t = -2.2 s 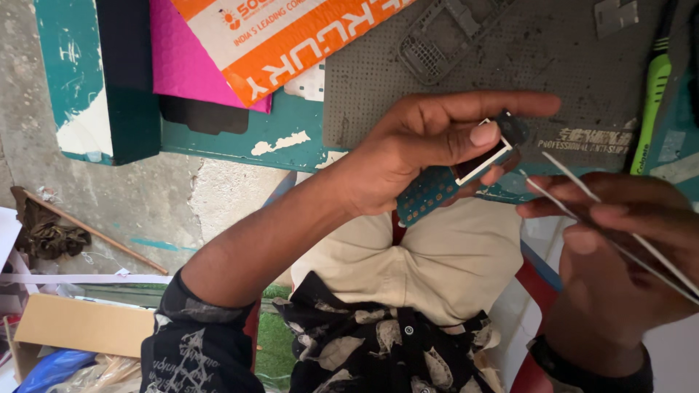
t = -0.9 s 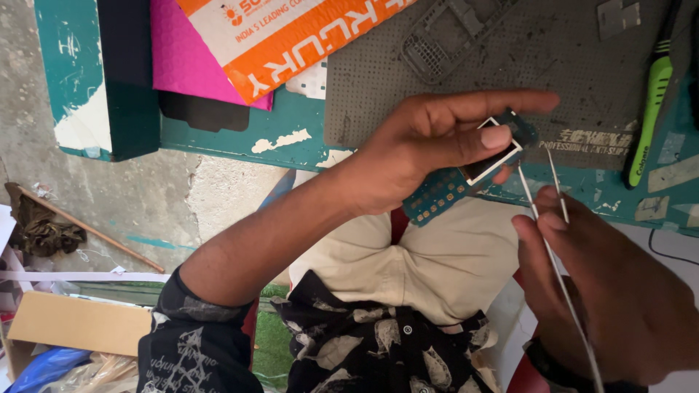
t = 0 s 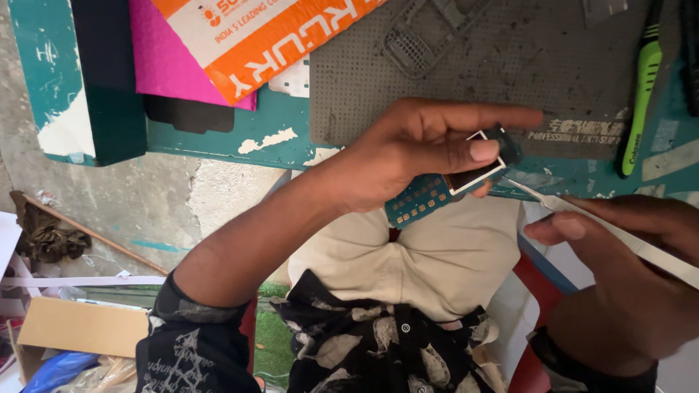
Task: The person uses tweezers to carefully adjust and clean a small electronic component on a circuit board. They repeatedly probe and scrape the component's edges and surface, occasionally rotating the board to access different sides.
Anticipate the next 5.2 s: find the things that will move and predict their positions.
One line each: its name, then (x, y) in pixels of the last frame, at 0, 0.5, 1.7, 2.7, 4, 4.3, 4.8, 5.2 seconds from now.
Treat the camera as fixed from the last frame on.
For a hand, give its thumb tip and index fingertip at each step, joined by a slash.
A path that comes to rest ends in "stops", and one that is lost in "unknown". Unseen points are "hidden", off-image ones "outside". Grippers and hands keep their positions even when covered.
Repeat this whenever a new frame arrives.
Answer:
teal phone circuit board with screen: (451, 183) (446, 193) (443, 199) (447, 200) (451, 193) stops
metal tweezers: (612, 231) (601, 227) (597, 245) (596, 254) (605, 208) (605, 208) (604, 229) (603, 234)
left hand: (495, 153)/(531, 128) (493, 168)/(528, 148) (488, 173)/(525, 156) (494, 175)/(531, 151) (501, 167)/(533, 157) (499, 164)/(533, 159) (498, 164)/(532, 155) (497, 163)/(532, 152)
right hand: (565, 201)/(580, 192) (580, 229)/(564, 216) (568, 252)/(560, 233) (538, 255)/(545, 224) (582, 204)/(564, 210) (576, 206)/(566, 208) (568, 220)/(563, 210) (544, 221)/(551, 204)

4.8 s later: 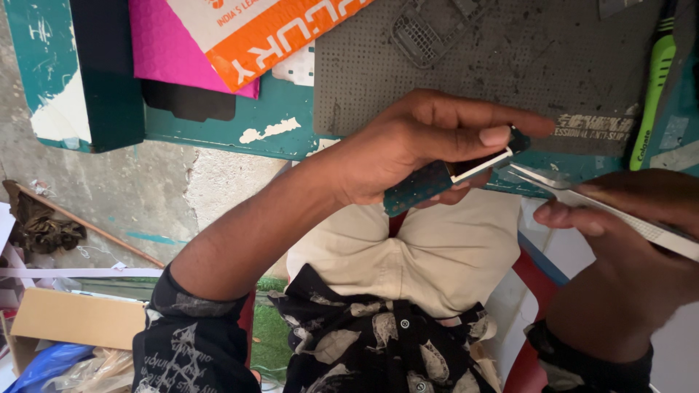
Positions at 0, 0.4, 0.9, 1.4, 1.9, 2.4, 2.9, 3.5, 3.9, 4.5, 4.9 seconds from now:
teal phone circuit board with screen: (453, 172) (454, 173) (450, 170) (457, 165) (451, 148) (447, 138) (445, 134) (444, 132) (446, 137) (451, 139) (456, 137)
metal tweezers: (612, 214) (611, 219) (606, 223) (641, 200) (649, 181) (607, 224) (589, 230) (588, 232) (588, 233) (614, 225) (619, 175)
left hand: (502, 142)/(538, 135) (502, 142)/(537, 132) (495, 140)/(532, 126) (494, 137)/(526, 108) (492, 114)/(527, 89) (488, 100)/(522, 82) (491, 88)/(524, 80) (488, 85)/(527, 79) (491, 97)/(527, 79) (496, 97)/(529, 73) (497, 97)/(526, 61)
right hand: (574, 205)/(568, 196) (548, 207)/(556, 189) (562, 210)/(564, 186) (628, 220)/(608, 213) (614, 208)/(612, 200) (556, 205)/(550, 201) (526, 234)/(551, 170) (530, 243)/(551, 170) (534, 240)/(549, 170) (530, 217)/(556, 164) (570, 148)/(637, 109)

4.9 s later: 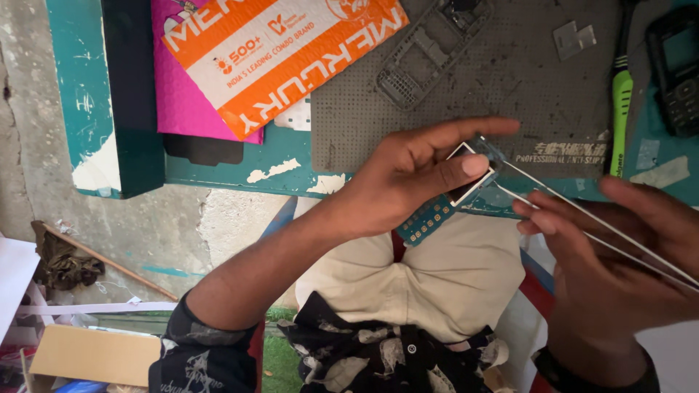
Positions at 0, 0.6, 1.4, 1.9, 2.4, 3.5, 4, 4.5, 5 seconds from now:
teal phone circuit board with screen: (450, 198) (449, 197) (444, 199) (440, 199) (441, 200) (449, 211) stops
metal tweezers: (598, 229) (606, 212) (600, 218) (604, 254) (601, 244) (605, 226) (606, 200) (609, 241) (610, 247)
left hand: (482, 167)/(507, 131) (480, 168)/(503, 126) (480, 163)/(512, 142) (474, 165)/(507, 148) (475, 161)/(512, 149) (486, 180)/(518, 154) (486, 177)/(519, 163) (482, 174)/(518, 165) (488, 176)/(527, 156)
right hand: (554, 203)/(607, 172) (557, 187)/(585, 186) (573, 215)/(595, 195) (578, 264)/(598, 237) (566, 237)/(585, 196) (604, 226)/(613, 194) (588, 201)/(618, 179) (612, 258)/(603, 216) (583, 256)/(570, 220)

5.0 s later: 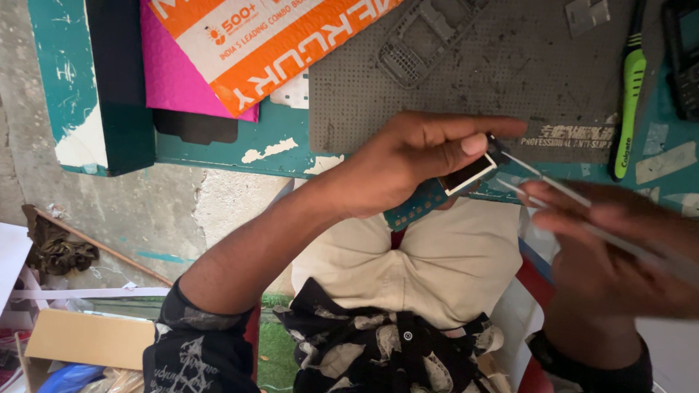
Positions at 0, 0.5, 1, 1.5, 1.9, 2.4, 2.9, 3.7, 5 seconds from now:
teal phone circuit board with screen: (444, 186) (445, 180) (443, 175) (455, 176) (450, 175) (454, 177) (458, 180) (462, 191) (462, 189)
metal tweezers: (603, 226) (606, 196) (610, 208) (615, 209) (628, 213) (615, 223) (618, 238) (633, 197) (629, 227)
left hand: (483, 147)/(524, 128) (478, 135)/(519, 132) (470, 124)/(506, 127) (481, 127)/(508, 132) (480, 121)/(513, 129) (488, 125)/(521, 130) (494, 133)/(525, 134) (505, 149)/(540, 144) (504, 145)/(538, 147)
right hand: (575, 236)/(565, 199) (577, 187)/(572, 181) (598, 218)/(614, 211) (565, 183)/(606, 171) (570, 185)/(618, 181) (544, 190)/(572, 181) (537, 197)/(596, 175) (570, 183)/(597, 171) (562, 197)/(601, 180)

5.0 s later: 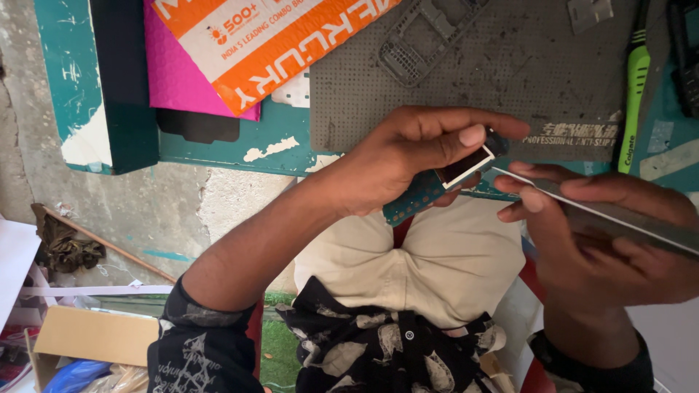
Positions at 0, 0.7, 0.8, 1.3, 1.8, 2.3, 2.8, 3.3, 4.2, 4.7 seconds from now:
teal phone circuit board with screen: (443, 179) (448, 179) (447, 180) (449, 182) (450, 182) (452, 182) (456, 185) (459, 191) (460, 187) (466, 187)
metal tweezers: (601, 215) (609, 222) (611, 220) (615, 195) (612, 231) (616, 226) (631, 209) (643, 197) (639, 264) (646, 263)
left hand: (481, 135)/(517, 138) (484, 136)/(521, 134) (485, 137)/(524, 134) (489, 141)/(527, 138) (487, 141)/(524, 139) (493, 140)/(531, 136) (500, 146)/(533, 135) (503, 148)/(540, 141) (506, 146)/(543, 141) (509, 148)/(543, 132)
right hand: (539, 186)/(574, 170) (529, 190)/(558, 174) (533, 186)/(563, 166) (545, 174)/(562, 164) (531, 198)/(565, 176) (535, 193)/(570, 176) (549, 187)/(572, 172) (566, 186)/(576, 170) (529, 217)/(558, 186) (533, 201)/(559, 189)

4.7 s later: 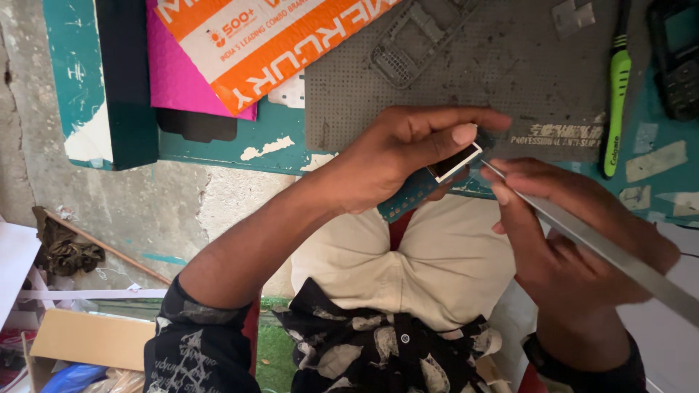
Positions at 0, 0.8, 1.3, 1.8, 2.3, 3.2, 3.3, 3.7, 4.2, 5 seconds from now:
teal phone circuit board with screen: (436, 175) (435, 178) (440, 181) (440, 188) (437, 186) (424, 174) (422, 174) (435, 179) (424, 191) (436, 183)
metal tweezers: (590, 238) (589, 252) (599, 222) (602, 188) (605, 207) (565, 180) (561, 188) (547, 207) (567, 165) (568, 141)
left hand: (470, 136)/(506, 123) (472, 137)/(511, 126) (476, 142)/(513, 127) (481, 153)/(516, 142) (478, 145)/(517, 140) (472, 131)/(506, 117) (474, 131)/(509, 120) (500, 126)/(534, 108) (485, 139)/(513, 119) (476, 145)/(492, 115)
right hand: (493, 185)/(514, 172) (498, 195)/(511, 177) (521, 182)/(530, 170) (535, 178)/(531, 170) (540, 184)/(548, 175) (484, 172)/(486, 152) (482, 179)/(490, 158) (475, 166)/(493, 153) (474, 154)/(476, 140) (472, 146)/(481, 135)

